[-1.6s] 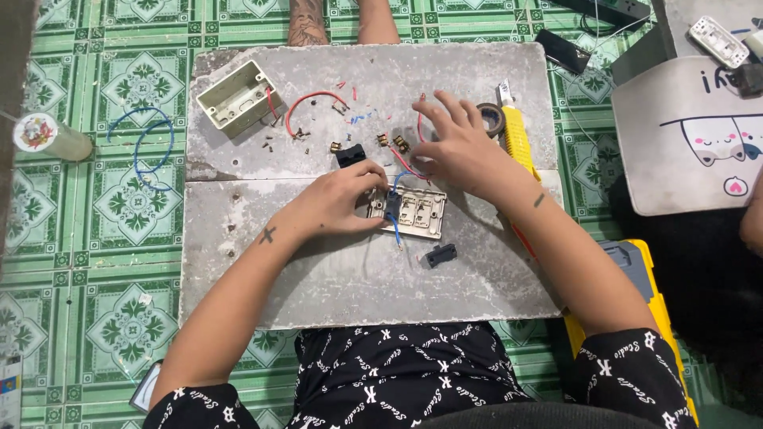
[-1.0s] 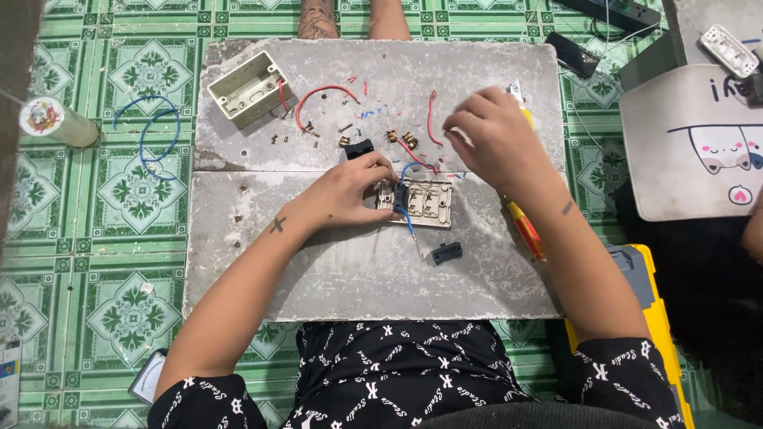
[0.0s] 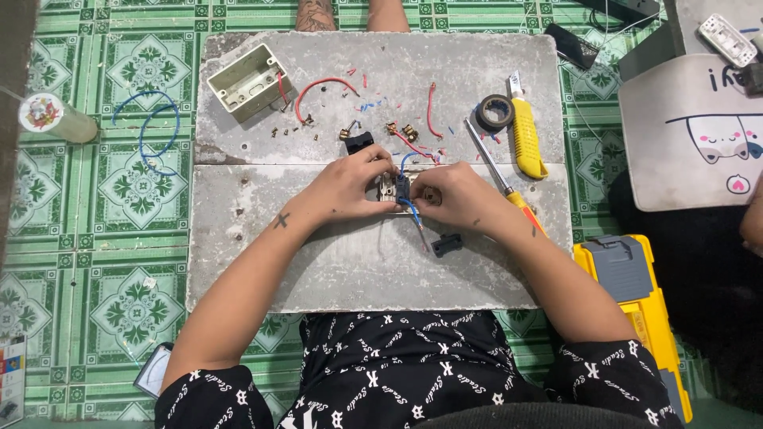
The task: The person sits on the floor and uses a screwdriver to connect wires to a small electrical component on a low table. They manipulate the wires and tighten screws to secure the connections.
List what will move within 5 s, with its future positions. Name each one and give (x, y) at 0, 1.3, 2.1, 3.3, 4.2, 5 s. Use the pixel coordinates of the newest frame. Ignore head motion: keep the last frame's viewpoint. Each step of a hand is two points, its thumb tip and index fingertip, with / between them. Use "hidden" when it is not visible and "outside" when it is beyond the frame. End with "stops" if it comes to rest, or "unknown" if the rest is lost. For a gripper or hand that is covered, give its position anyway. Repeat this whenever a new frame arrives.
screwdriver with yellow and red handle: (505, 186) (505, 186) (505, 186) (505, 186) (499, 179) (410, 157)
white socket plate with black module and blue wire: (403, 192) (402, 187) (401, 191) (404, 189) (413, 191) (419, 199)
left hand: (396, 209)/(389, 179) (394, 208)/(386, 175) (396, 211)/(389, 178) (395, 208)/(389, 176) (392, 209)/(391, 175) (392, 159)/(396, 135)
right hand: (418, 205)/(416, 197) (412, 203)/(415, 194) (415, 206)/(415, 200) (416, 207)/(415, 204) (509, 214)/(509, 185) (440, 179)/(434, 155)

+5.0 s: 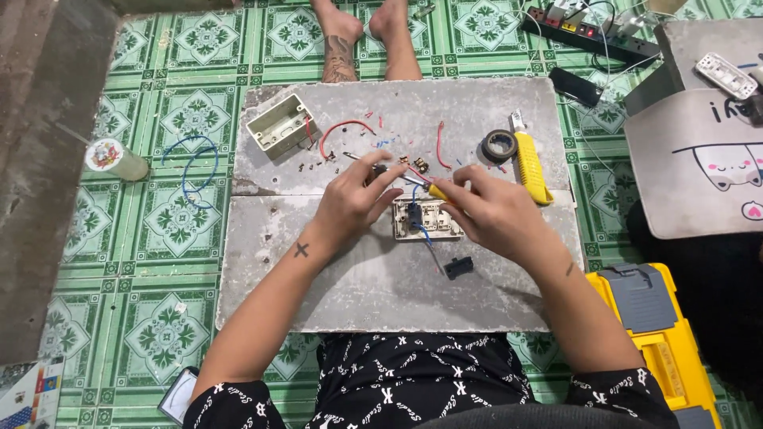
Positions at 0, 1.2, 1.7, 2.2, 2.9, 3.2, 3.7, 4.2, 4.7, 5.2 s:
screwdriver with yellow and red handle: (417, 182) (402, 182) (407, 180) (406, 187) (510, 125) (459, 150) (464, 169) (420, 184) stops
left hand: (401, 184)/(404, 163) (349, 155)/(350, 154) (372, 167)/(372, 168) (377, 174)/(380, 174) (401, 217)/(412, 203) (404, 216)/(412, 199) (402, 236)/(424, 208) (405, 235)/(415, 212) (414, 230)/(419, 224) (415, 231)/(419, 224)
right hand: (444, 200)/(437, 179) (438, 201)/(436, 183) (437, 198)/(440, 183) (428, 207)/(432, 193) (494, 122)/(591, 54) (435, 147)/(457, 84) (453, 166)/(439, 127) (416, 189)/(406, 165) (418, 193)/(412, 178) (419, 193)/(413, 178)

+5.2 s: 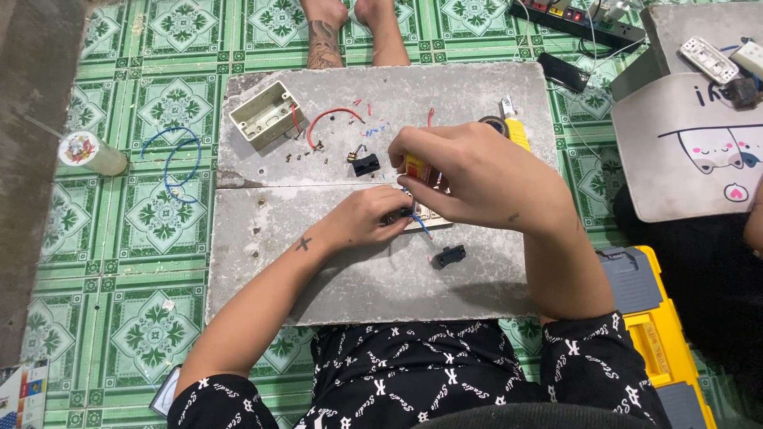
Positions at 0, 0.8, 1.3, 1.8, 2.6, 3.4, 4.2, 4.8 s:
screwdriver with yellow and red handle: (415, 174) (417, 181) (423, 181) (425, 184) (428, 187) (434, 182) (422, 187) (423, 187)
right hand: (412, 181)/(406, 166) (419, 181)/(389, 150) (423, 177)/(398, 140) (446, 185)/(407, 142) (435, 185)/(409, 155) (451, 177)/(415, 141) (426, 172)/(408, 171) (429, 174)/(405, 167)

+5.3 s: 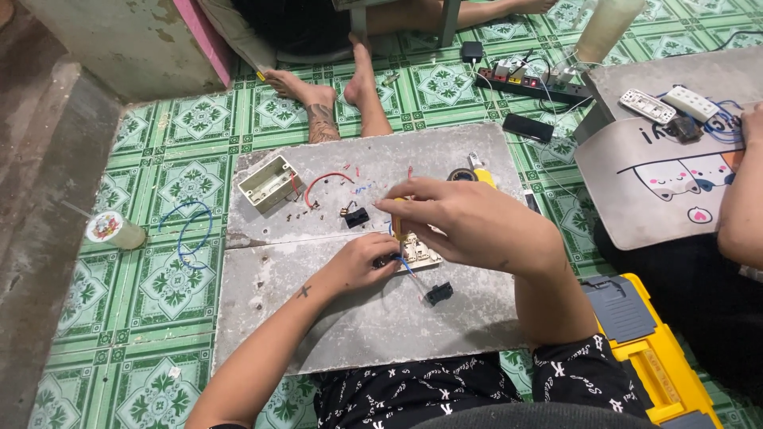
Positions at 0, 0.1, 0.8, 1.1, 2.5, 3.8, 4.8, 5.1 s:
right hand: (412, 217)/(384, 214) (417, 216)/(384, 210) (420, 217)/(394, 193) (408, 223)/(391, 206) (422, 233)/(385, 204) (400, 231)/(401, 224) (410, 214)/(392, 213) (409, 217)/(396, 221)

